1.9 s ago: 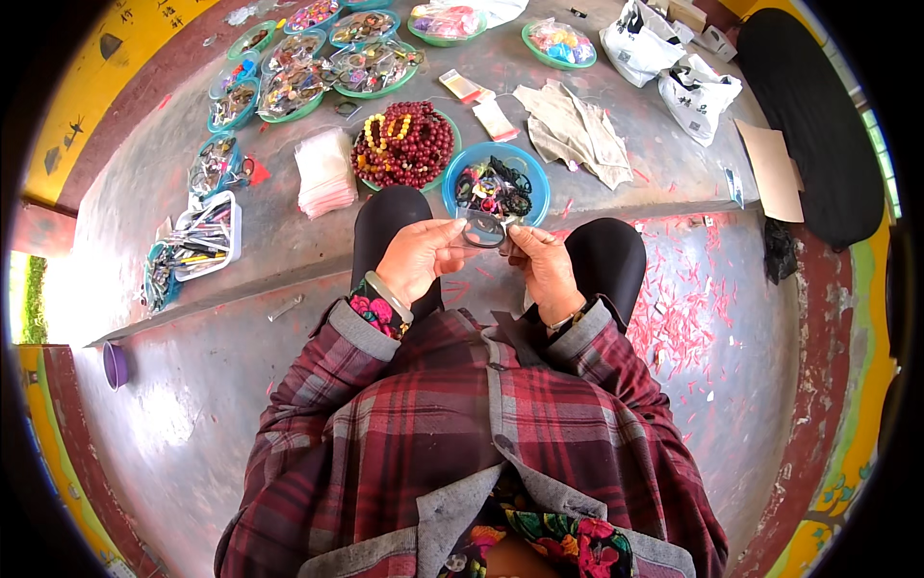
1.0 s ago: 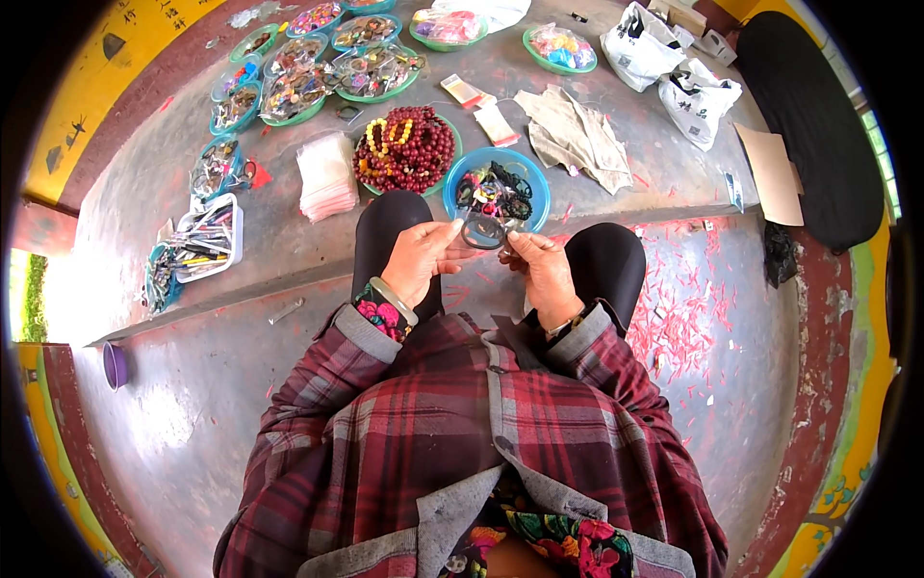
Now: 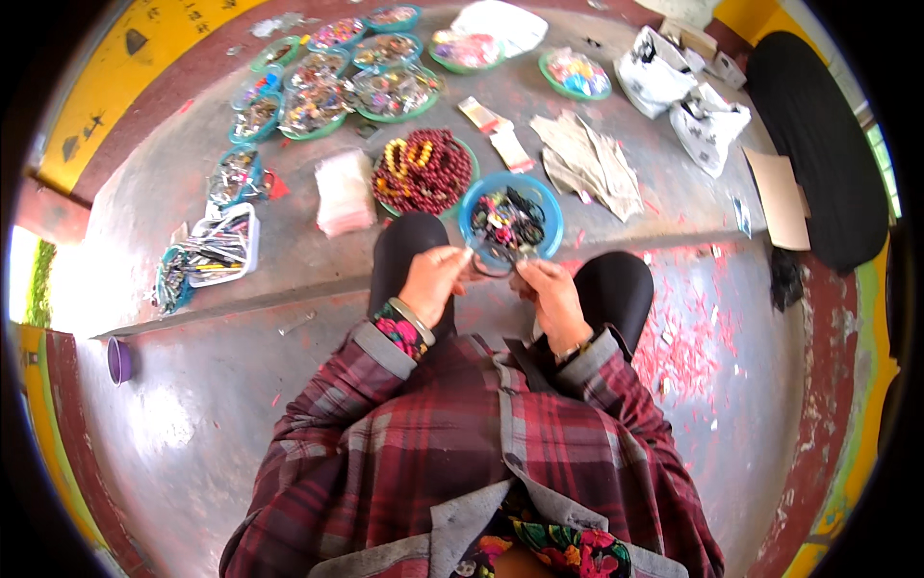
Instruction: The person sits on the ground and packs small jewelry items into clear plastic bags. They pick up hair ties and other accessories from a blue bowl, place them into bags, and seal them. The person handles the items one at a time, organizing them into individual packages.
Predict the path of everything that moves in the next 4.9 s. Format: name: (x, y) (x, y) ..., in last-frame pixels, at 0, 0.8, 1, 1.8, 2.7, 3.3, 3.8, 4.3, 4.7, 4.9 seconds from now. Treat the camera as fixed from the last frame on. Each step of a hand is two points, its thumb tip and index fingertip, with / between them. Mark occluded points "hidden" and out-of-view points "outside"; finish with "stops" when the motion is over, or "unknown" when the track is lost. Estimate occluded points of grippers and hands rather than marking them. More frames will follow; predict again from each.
black hair tie in clear bag: (494, 260) (491, 243) (430, 212) (250, 188) hidden hidden hidden hidden hidden hidden
stack of small clear bags with red strips: hidden (386, 244) (386, 244) (386, 244) (386, 244) (393, 244) (384, 257) (389, 254) (372, 232) (398, 225)
left hand: (466, 253)/(475, 263) (459, 240)/(468, 243) (403, 221)/(414, 221) (251, 198)/(255, 196) (370, 270)/(375, 271) (395, 260)/(388, 272) (368, 272)/(361, 269) (380, 266)/(380, 251) (388, 256)/(366, 246) (418, 249)/(393, 233)
right hand: (524, 266)/(517, 276) (534, 253)/(522, 262) (530, 254)/(516, 264) (509, 257)/(502, 269) (509, 275)/(501, 287) (505, 279)/(497, 291) (500, 281)/(492, 293) (501, 282)/(493, 294) (497, 282)/(490, 294) (496, 272)/(487, 281)

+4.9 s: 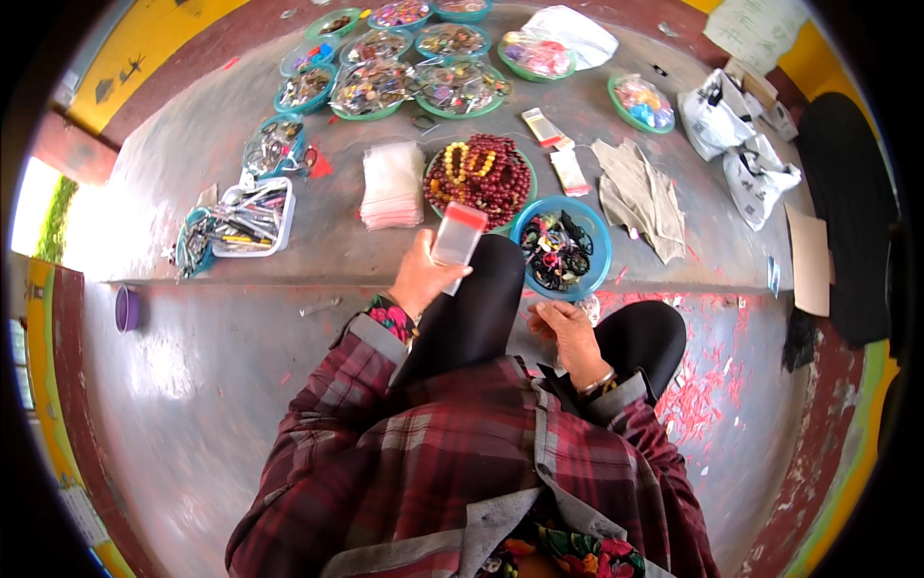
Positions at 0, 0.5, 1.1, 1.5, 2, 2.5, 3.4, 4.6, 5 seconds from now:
stack of small clear bags with red strips: (456, 244) (568, 308) (559, 311) (557, 312) (558, 307) (563, 313) (570, 319) (405, 257) (424, 254)
left hand: (468, 268)/(443, 245) (555, 323)/(542, 299) (540, 315)/(543, 313) (538, 315)/(542, 311) (539, 313)/(543, 309) (542, 330)/(551, 309) (544, 335)/(554, 312) (406, 271)/(403, 259) (406, 247)/(397, 233)
right hand: (544, 305)/(533, 311) (565, 301)/(560, 298) (564, 298)/(568, 306) (564, 297)/(568, 305) (557, 303)/(560, 299) (566, 302)/(563, 297) (582, 294)/(575, 290) (597, 294)/(589, 294) (588, 290)/(580, 290)

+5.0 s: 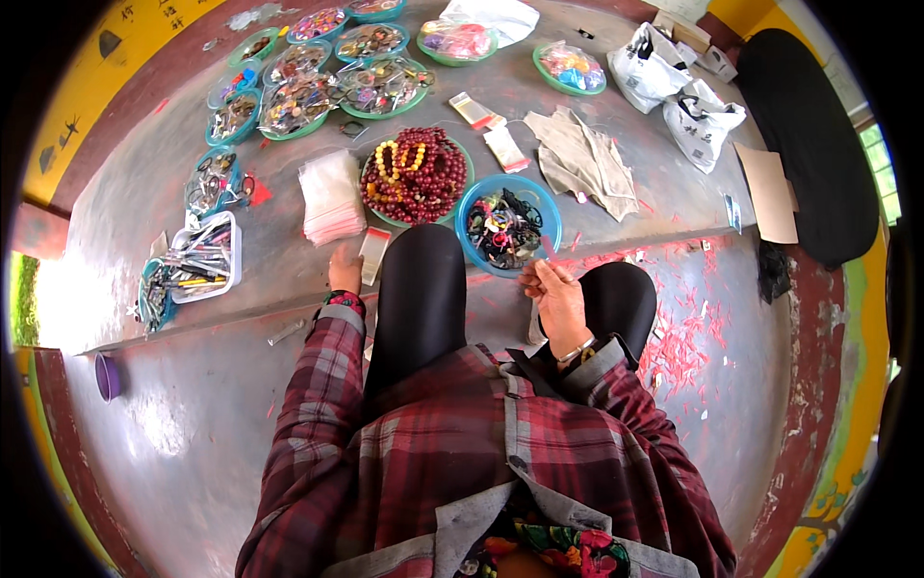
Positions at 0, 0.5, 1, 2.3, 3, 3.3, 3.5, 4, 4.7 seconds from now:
single small clear bag with red strip: (541, 257) (517, 268) (505, 263) (506, 269) (512, 291) (512, 296) (510, 296) (509, 284) (498, 272)
left hand: (357, 256)/(345, 244) (502, 280)/(500, 273) (488, 274)/(494, 278) (495, 281)/(494, 283) (498, 285)/(502, 281) (501, 288)/(505, 281) (501, 287)/(504, 282) (510, 291)/(514, 286) (494, 276)/(503, 269)
right hand: (543, 264)/(535, 265) (529, 276)/(520, 279) (517, 287)/(509, 288) (510, 292)/(504, 290) (513, 291)/(518, 295) (509, 294)/(520, 298) (507, 295)/(518, 299) (514, 293)/(526, 295) (511, 287)/(519, 281)

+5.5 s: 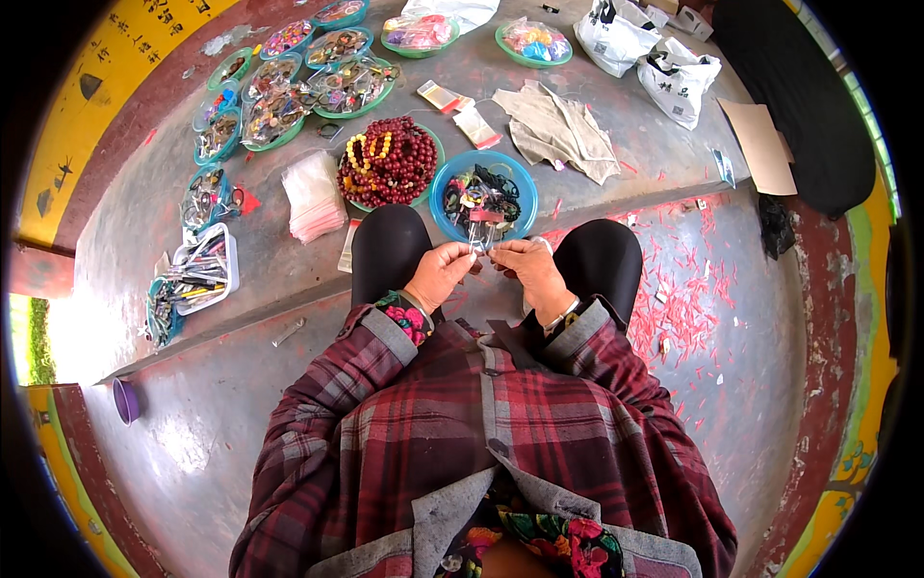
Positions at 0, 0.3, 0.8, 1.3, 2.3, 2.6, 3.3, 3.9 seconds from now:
single small clear bag with red strip: (482, 234) (488, 233) (492, 235) (489, 241) (478, 254) (477, 261) (483, 261) (486, 264)
left hand: (472, 257)/(480, 254) (477, 260)/(485, 259) (476, 261)/(484, 264) (473, 257)/(483, 251) (473, 263)/(480, 257) (480, 270)/(483, 264) (471, 276)/(474, 276) (470, 269)/(477, 271)

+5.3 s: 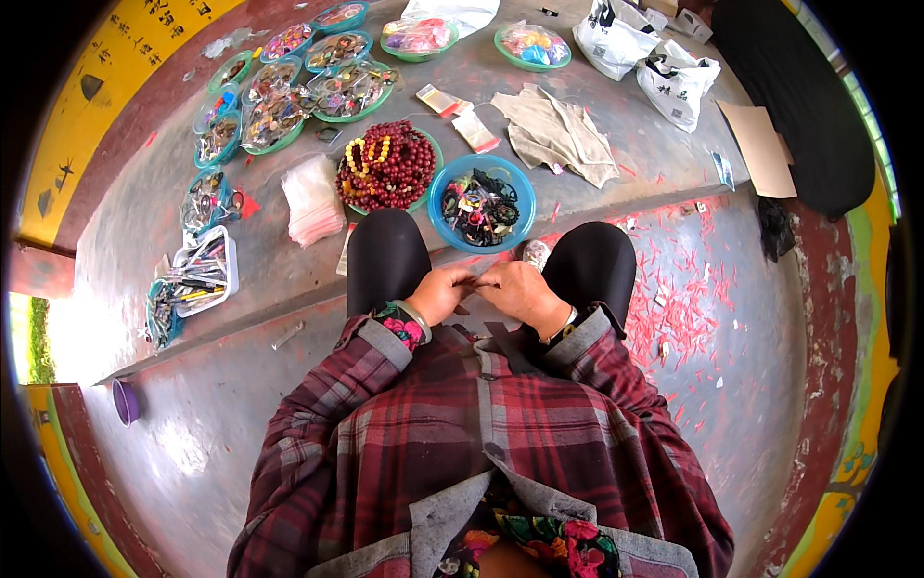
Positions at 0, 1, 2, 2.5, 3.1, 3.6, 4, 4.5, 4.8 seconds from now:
single small clear bag with red strip: (471, 273) (471, 269) (472, 260) (460, 261) (451, 255) (455, 262) (469, 276) (473, 268) (469, 264)
black hair tie with small charm: hidden hidden hidden hidden hidden hidden (470, 220) (471, 211) (486, 251)
left hand: (475, 289)/(483, 275) (476, 285)/(484, 270) (471, 274)/(483, 256) (456, 254)/(466, 251) (449, 259)/(461, 258) (467, 282)/(479, 282) (466, 282)/(479, 282) (465, 274)/(481, 275) (451, 265)/(471, 262)
right hand: (483, 287)/(480, 282) (485, 282)/(474, 276) (484, 267)/(481, 263) (469, 265)/(455, 239) (461, 239)/(451, 228) (473, 218)/(473, 215) (466, 225)/(468, 222) (469, 197)/(468, 203) (500, 239)/(492, 241)

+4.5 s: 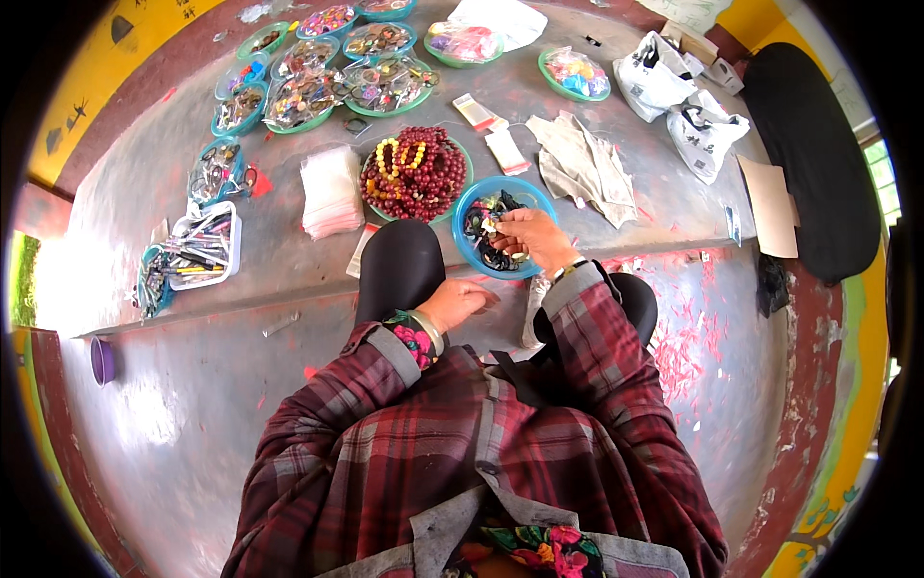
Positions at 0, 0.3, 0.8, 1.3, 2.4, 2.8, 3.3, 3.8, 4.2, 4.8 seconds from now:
single small clear bag with red strip: (489, 293) (492, 292) (495, 295) (496, 312) (487, 302) (488, 296) (483, 299) (485, 299) (486, 299) (493, 296)
black hair tie with small charm: (498, 237) (509, 282) (501, 274) (501, 310) (505, 295) (497, 288) (497, 290) (494, 292) (490, 303) (492, 299)
right hand: (498, 222)/(496, 228) (525, 272)/(516, 271) (512, 297)/(506, 266) (500, 324)/(494, 306) (505, 305)/(499, 282) (513, 290)/(505, 281) (504, 293)/(496, 280) (505, 297)/(501, 289) (501, 299)/(502, 300) (506, 294)/(506, 281)

